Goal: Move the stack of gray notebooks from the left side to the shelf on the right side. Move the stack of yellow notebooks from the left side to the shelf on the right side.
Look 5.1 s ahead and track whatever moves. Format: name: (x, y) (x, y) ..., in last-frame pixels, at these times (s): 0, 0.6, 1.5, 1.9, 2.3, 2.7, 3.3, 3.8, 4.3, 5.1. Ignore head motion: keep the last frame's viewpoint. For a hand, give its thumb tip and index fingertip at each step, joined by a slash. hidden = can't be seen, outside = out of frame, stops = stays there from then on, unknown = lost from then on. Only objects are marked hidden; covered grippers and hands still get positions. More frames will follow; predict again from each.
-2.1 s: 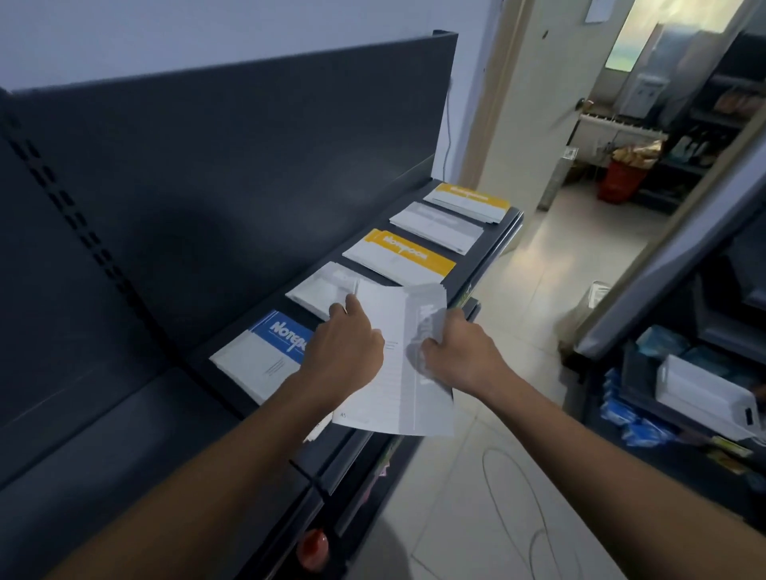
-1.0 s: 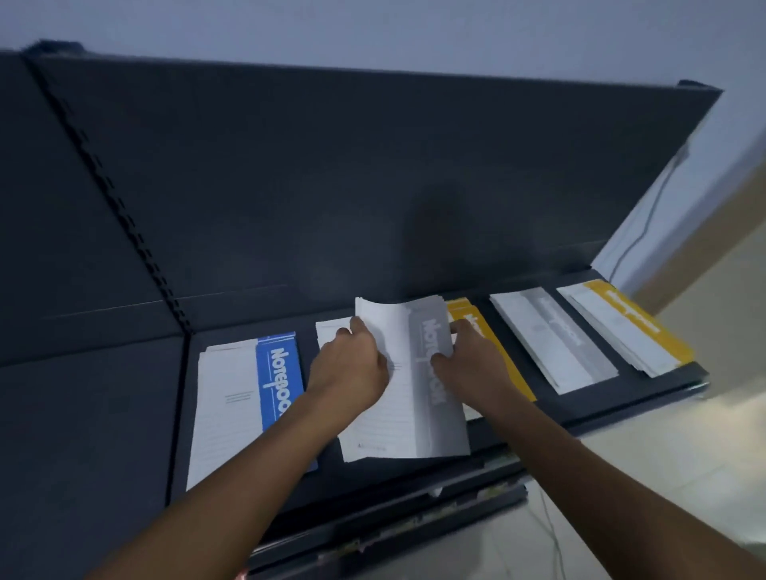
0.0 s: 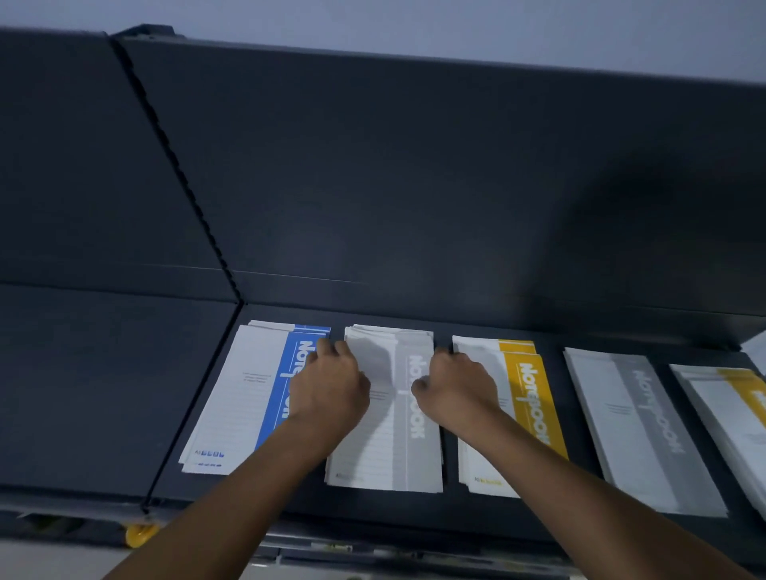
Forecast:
left hand: (359, 366)/(342, 350) (207, 369)/(207, 375) outside outside outside outside outside outside outside outside
right hand: (421, 371)/(437, 373) (253, 350)/(257, 334) outside outside outside outside outside outside outside outside

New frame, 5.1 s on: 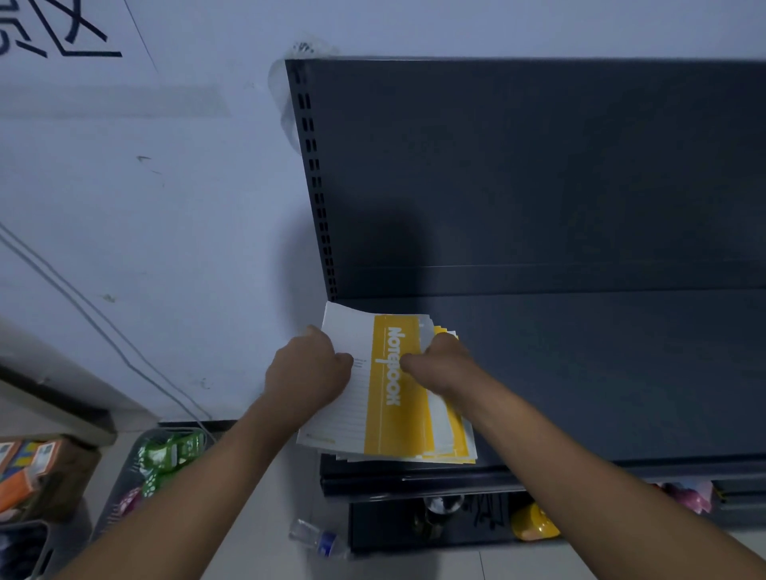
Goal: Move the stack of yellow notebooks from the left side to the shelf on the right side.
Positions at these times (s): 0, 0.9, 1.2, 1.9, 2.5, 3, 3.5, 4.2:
yellow and white notebooks: (370, 383) (467, 367) (587, 388) outside outside outside outside outside
left hand: (337, 347)/(319, 353) (436, 327)/(426, 315) (560, 341)/(536, 289) outside outside outside outside outside
right hand: (406, 362)/(412, 364) (497, 350)/(516, 349) (624, 372)/(650, 385) outside outside outside outside outside

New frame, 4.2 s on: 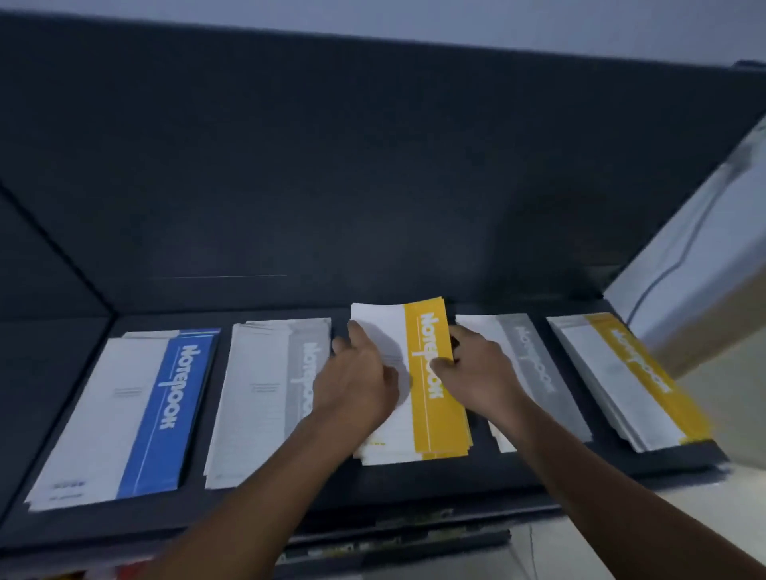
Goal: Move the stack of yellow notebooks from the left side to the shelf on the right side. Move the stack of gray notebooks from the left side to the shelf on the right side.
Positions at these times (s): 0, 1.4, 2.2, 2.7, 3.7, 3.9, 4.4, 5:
left hand: (382, 361)/(351, 319) (119, 427)/(107, 408) outside unknown
right hand: (437, 356)/(433, 345) (192, 392)/(202, 380) outside outside outside outside outside outside

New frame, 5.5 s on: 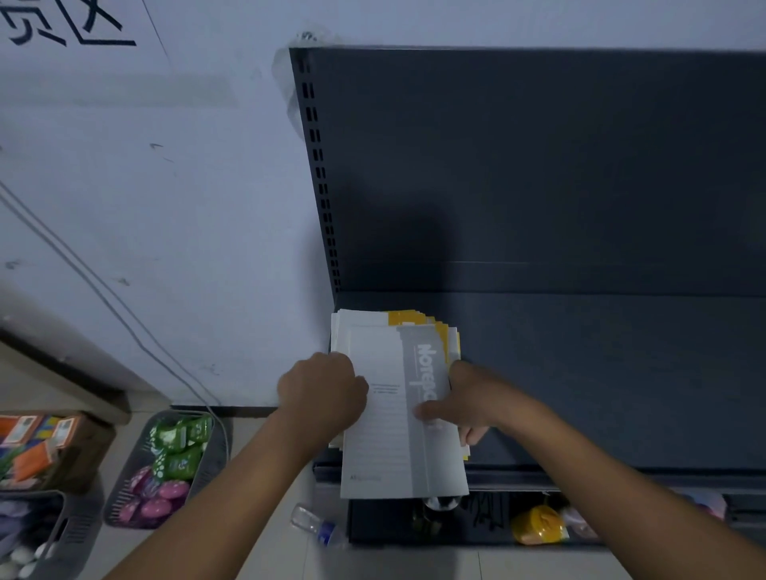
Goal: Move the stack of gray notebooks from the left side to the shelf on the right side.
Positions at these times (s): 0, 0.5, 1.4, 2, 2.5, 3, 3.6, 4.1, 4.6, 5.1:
gray and white notebooks: (399, 410) (416, 376) outside outside outside outside outside outside outside outside
left hand: (354, 366)/(337, 382) (386, 344)/(356, 365) outside outside outside outside outside outside outside outside
right hand: (414, 411)/(445, 408) (438, 358)/(444, 343) outside outside outside outside outside outside outside outside

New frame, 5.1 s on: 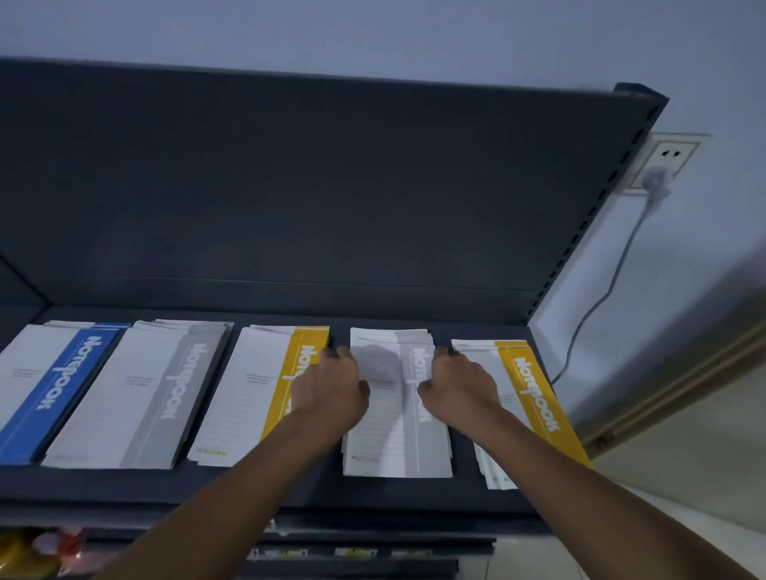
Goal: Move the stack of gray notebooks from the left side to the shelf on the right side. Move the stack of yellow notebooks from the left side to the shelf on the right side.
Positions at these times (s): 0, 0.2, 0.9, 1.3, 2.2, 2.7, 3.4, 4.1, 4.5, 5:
left hand: (363, 374)/(344, 359) (344, 363)/(331, 354) outside outside outside outside outside outside outside outside
right hand: (425, 376)/(436, 365) (398, 362)/(404, 350) (39, 406)/(57, 389) outside outside outside outside outside outside outside

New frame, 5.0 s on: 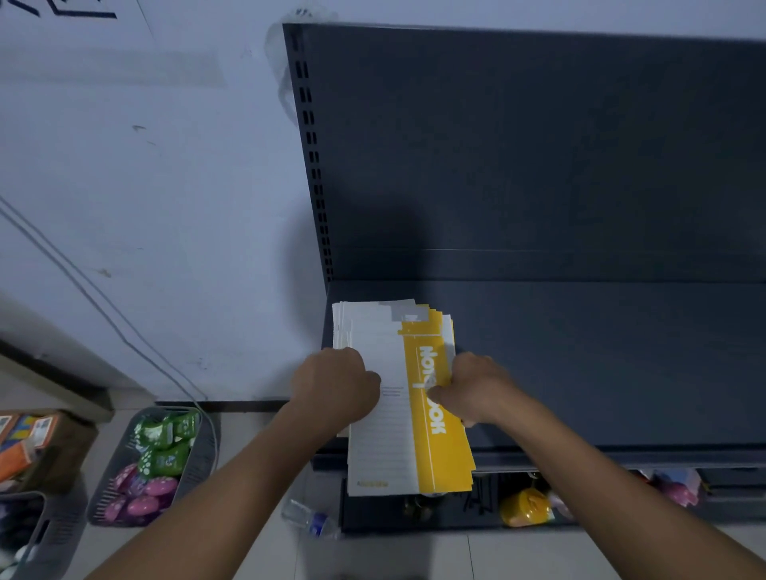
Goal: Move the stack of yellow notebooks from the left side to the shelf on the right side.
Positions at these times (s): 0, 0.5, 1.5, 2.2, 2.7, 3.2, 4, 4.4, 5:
yellow and white notebooks: (405, 413) (408, 410) (434, 370) outside outside outside outside outside outside
left hand: (365, 364)/(349, 381) (387, 352)/(365, 377) (410, 320)/(394, 322) outside outside outside outside outside outside
right hand: (432, 384)/(448, 400) (431, 389)/(451, 406) (460, 346)/(468, 370) outside outside outside outside outside outside

